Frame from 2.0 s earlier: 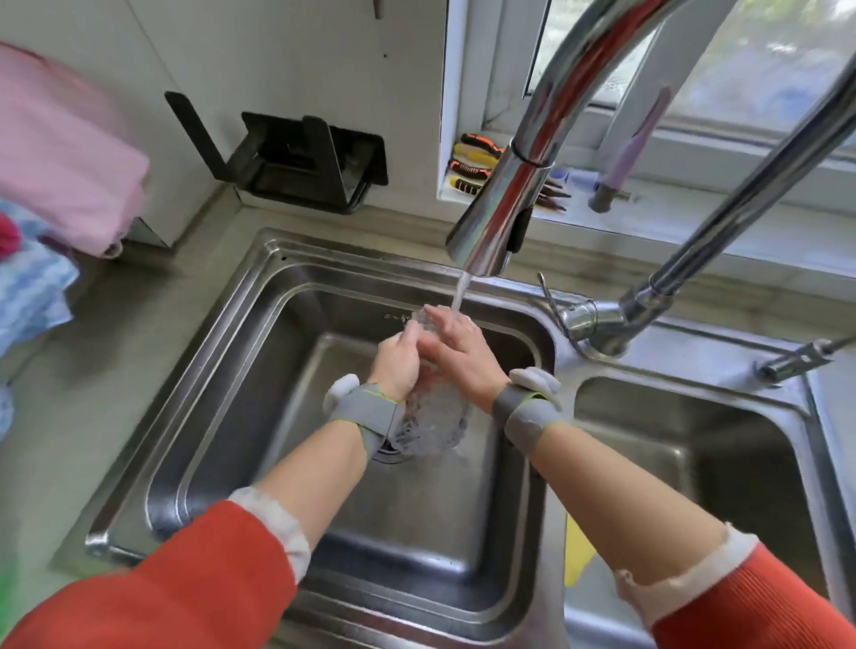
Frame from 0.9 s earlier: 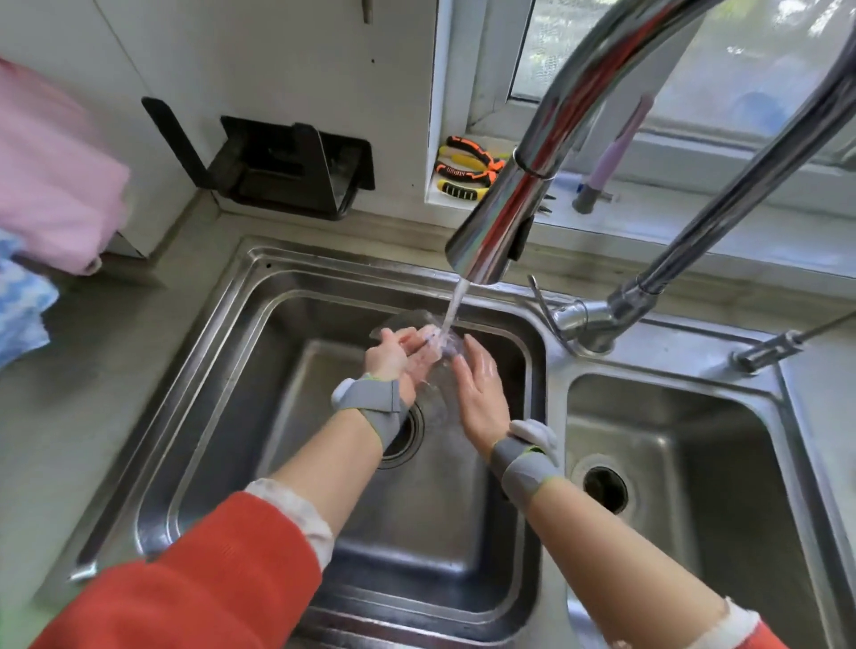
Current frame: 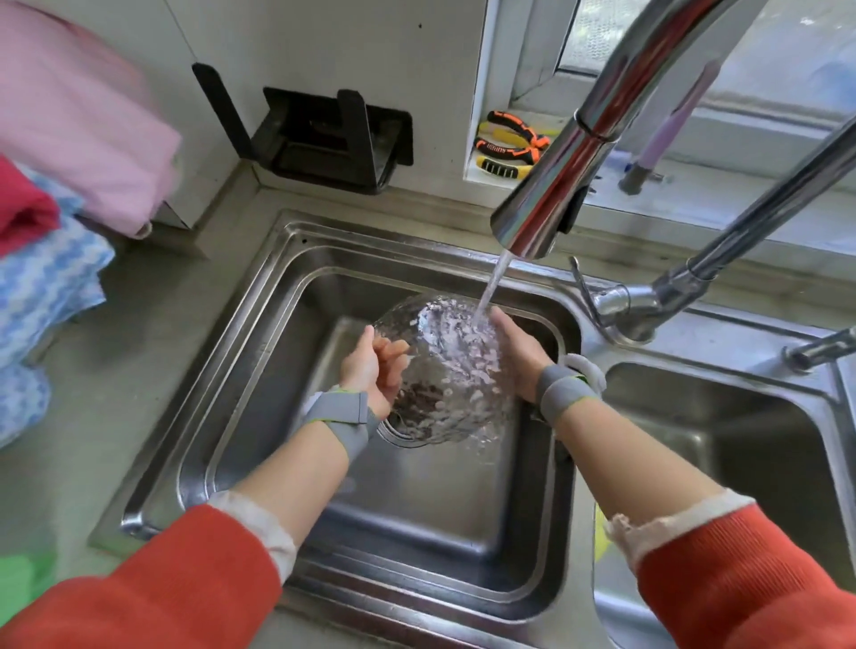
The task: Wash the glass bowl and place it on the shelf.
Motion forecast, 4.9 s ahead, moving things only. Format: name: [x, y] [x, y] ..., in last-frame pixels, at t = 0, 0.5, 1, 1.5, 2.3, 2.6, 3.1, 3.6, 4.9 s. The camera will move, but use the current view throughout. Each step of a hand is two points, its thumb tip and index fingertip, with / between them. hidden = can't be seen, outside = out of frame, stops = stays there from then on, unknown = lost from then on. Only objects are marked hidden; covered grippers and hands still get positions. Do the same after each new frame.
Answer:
empty textured glass bowl: [441, 369] [458, 392] [463, 360] [437, 383] [438, 387] [435, 386] [422, 412] [420, 415] [469, 377]
left hand: [373, 329]/[385, 346] [415, 342]/[418, 370] [452, 330]/[446, 373] [395, 394]/[399, 377] [386, 398]/[396, 396] [382, 405]/[390, 380] [381, 430]/[374, 410] [378, 433]/[379, 415] [441, 295]/[457, 335]
right hand: [485, 310]/[479, 343] [471, 329]/[464, 341] [426, 395]/[408, 380] [446, 426]/[454, 404] [457, 414]/[454, 402] [449, 424]/[452, 429] [436, 413]/[441, 390] [408, 416]/[411, 404] [513, 315]/[505, 347]

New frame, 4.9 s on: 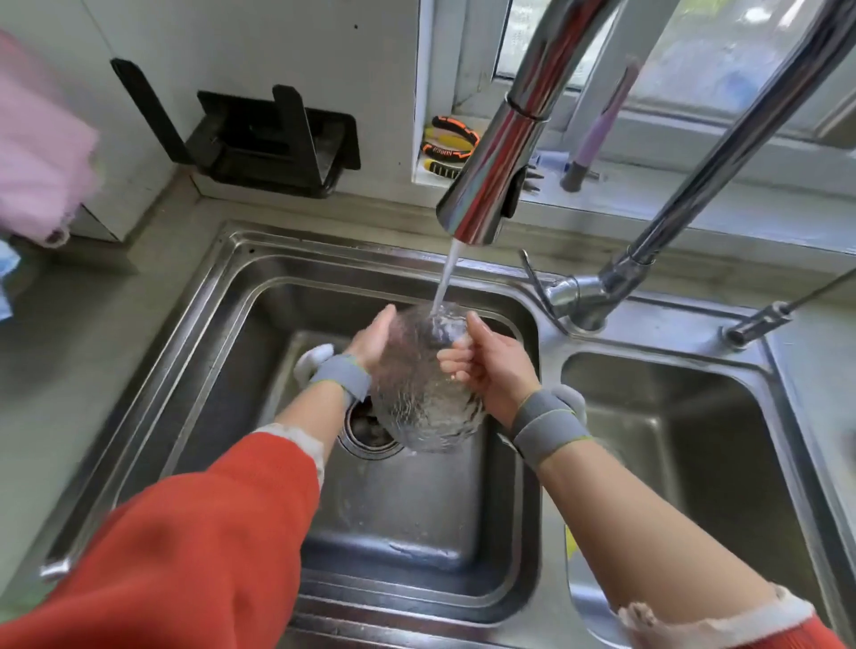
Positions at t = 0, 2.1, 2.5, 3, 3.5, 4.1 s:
empty textured glass bowl: [431, 377] [435, 413] [399, 374] [396, 359] [390, 363] [407, 418]
left hand: [397, 297]/[417, 338] [367, 438]/[388, 414] [340, 409]/[345, 358] [377, 427]/[379, 385] [346, 423]/[350, 371] [341, 426]/[360, 346]
right hand: [469, 311]/[464, 343] [458, 286]/[389, 332] [413, 363]/[416, 391] [418, 283]/[402, 313] [453, 348]/[450, 358] [468, 397]/[473, 385]

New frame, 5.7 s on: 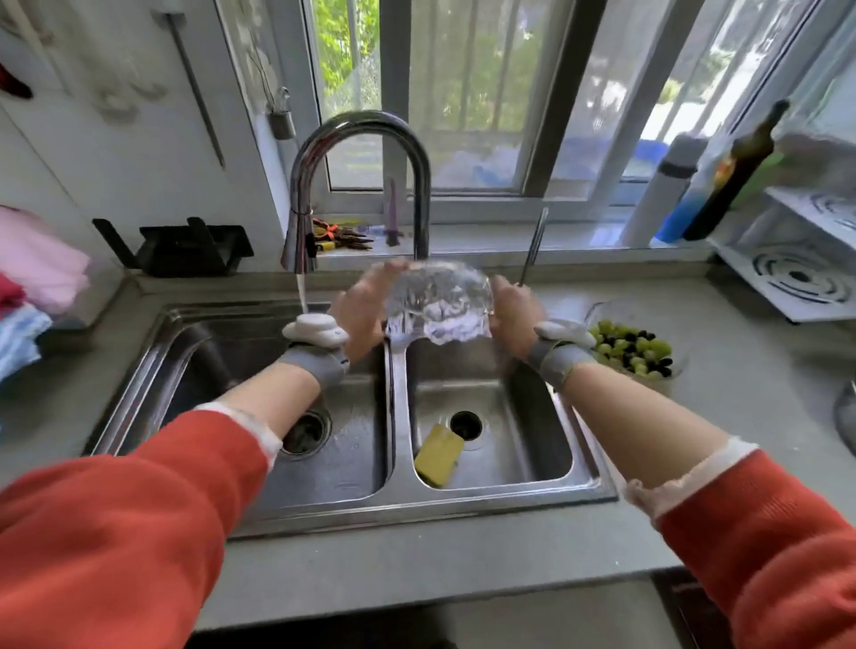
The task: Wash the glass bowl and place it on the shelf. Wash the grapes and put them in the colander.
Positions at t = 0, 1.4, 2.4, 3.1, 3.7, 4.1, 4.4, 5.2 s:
empty textured glass bowl: [439, 302] [552, 325] outside outside outside outside stops
left hand: [381, 308]/[409, 258] [531, 285]/[539, 307] outside outside outside outside [852, 185]/[827, 195] [791, 366]/[778, 367]
right hand: [500, 308]/[494, 300] [621, 286]/[580, 326] outside outside outside outside outside outside

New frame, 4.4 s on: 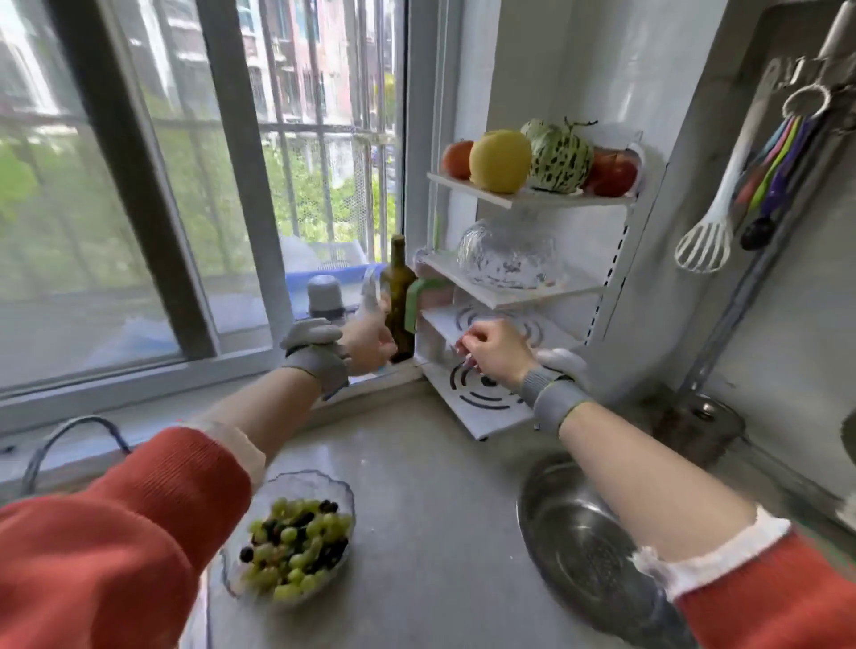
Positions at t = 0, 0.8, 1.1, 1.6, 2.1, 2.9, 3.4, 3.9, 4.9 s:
stainless steel colander: [595, 549] [595, 549] [589, 541] [538, 471] [266, 467] [109, 610] outside outside outside
left hand: [394, 339]/[387, 347] [373, 580]/[377, 573] [535, 578]/[515, 568] [500, 533]/[489, 523] [161, 586]/[155, 607] outside unknown
right hand: [473, 333]/[464, 349] [524, 536]/[519, 544] [653, 569]/[697, 556] [623, 544]/[628, 525] [326, 510]/[334, 489] [108, 579]/[99, 573] [91, 619]/[74, 592] [72, 606]/[56, 583] outside

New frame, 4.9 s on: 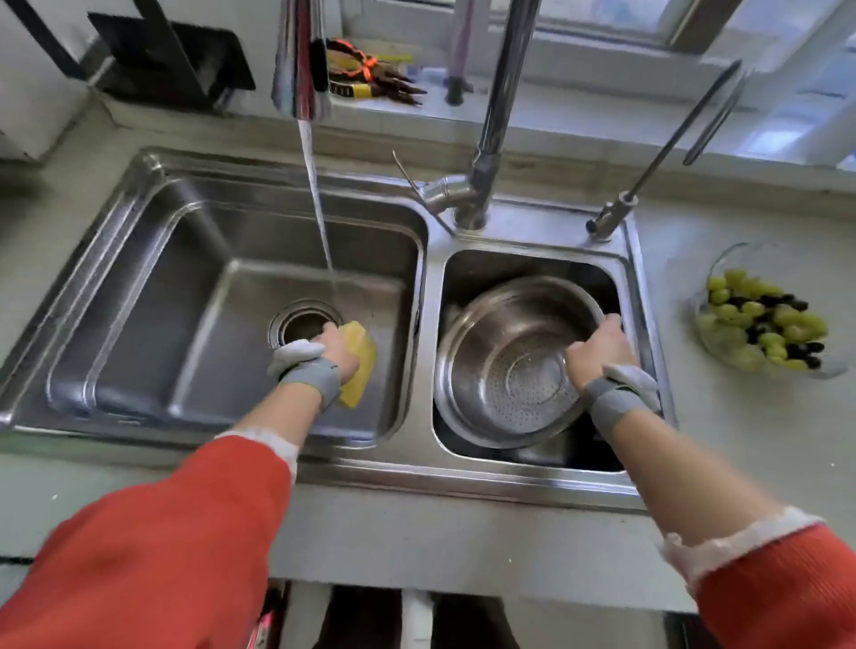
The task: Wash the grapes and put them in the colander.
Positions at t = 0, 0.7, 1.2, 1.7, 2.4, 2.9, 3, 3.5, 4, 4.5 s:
yellow sponge: [354, 363] [334, 410] stops
scalloped glass bowl of grapes: [772, 313] [772, 313] [754, 325] [743, 330] [358, 324] [262, 335] [263, 337] [263, 331] [239, 347] [239, 347]
left hand: [346, 361]/[330, 343] [474, 267]/[476, 269] [709, 308]/[671, 302] [673, 277]/[669, 293] [301, 321]/[318, 340] [207, 367]/[222, 368] [212, 366]/[222, 365] [224, 337]/[222, 314] [238, 340]/[212, 333] [227, 343]/[233, 351]
right hand: [588, 345]/[602, 335] [687, 336]/[674, 346] [797, 371]/[803, 378] [796, 386]/[773, 381] [433, 354]/[426, 352] [324, 366]/[308, 355] [319, 361]/[307, 353] [312, 326]/[313, 315] [256, 329]/[277, 313] [250, 331]/[271, 334]

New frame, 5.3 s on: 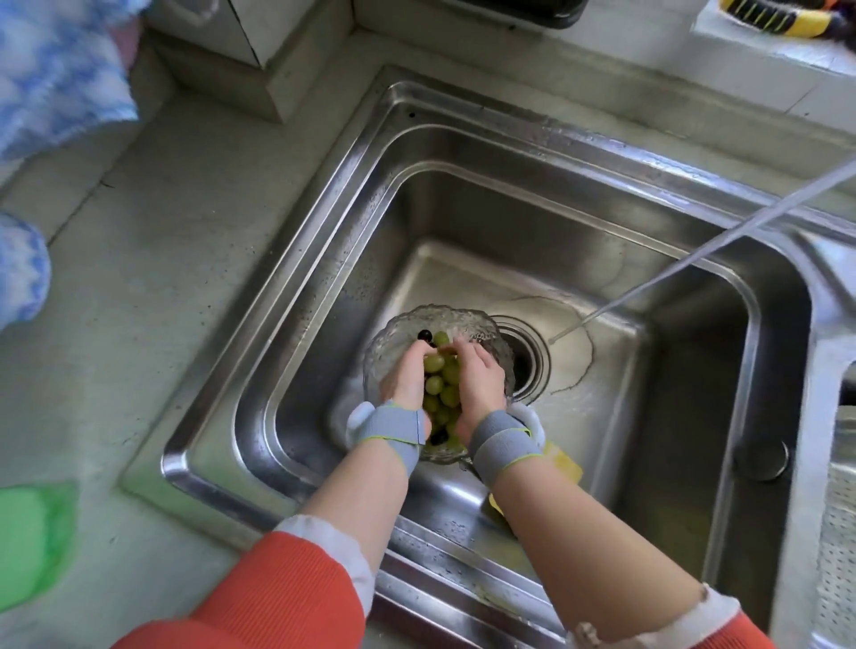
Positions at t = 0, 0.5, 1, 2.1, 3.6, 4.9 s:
handful of green and black grapes: [440, 379] [468, 381] [636, 305] [629, 276] [638, 284] [629, 284]
left hand: [442, 351]/[445, 361] [463, 341]/[472, 344] [643, 256]/[633, 265] [629, 261]/[631, 252] [632, 233]/[656, 243] [624, 245]/[640, 230]
right hand: [448, 339]/[435, 349] [477, 342]/[468, 344] [665, 261]/[647, 260] [643, 258]/[639, 249] [660, 245]/[650, 232] [648, 250]/[639, 238]

